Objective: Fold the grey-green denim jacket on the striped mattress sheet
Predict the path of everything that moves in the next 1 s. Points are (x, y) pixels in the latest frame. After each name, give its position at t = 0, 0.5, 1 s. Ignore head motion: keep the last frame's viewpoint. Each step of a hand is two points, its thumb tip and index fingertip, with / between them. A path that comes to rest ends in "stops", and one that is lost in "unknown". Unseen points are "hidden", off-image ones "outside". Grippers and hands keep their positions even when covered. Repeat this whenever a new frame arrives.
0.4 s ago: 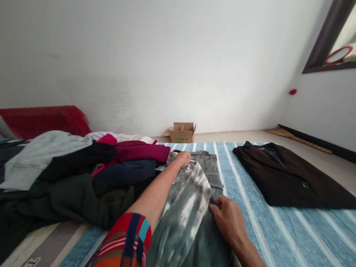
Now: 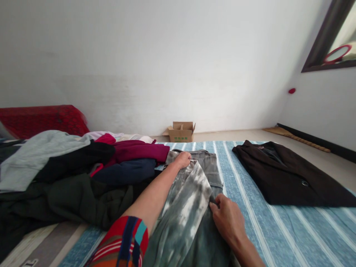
right hand: (215, 204)/(215, 209) (199, 222)/(189, 223) (222, 211)/(216, 204)

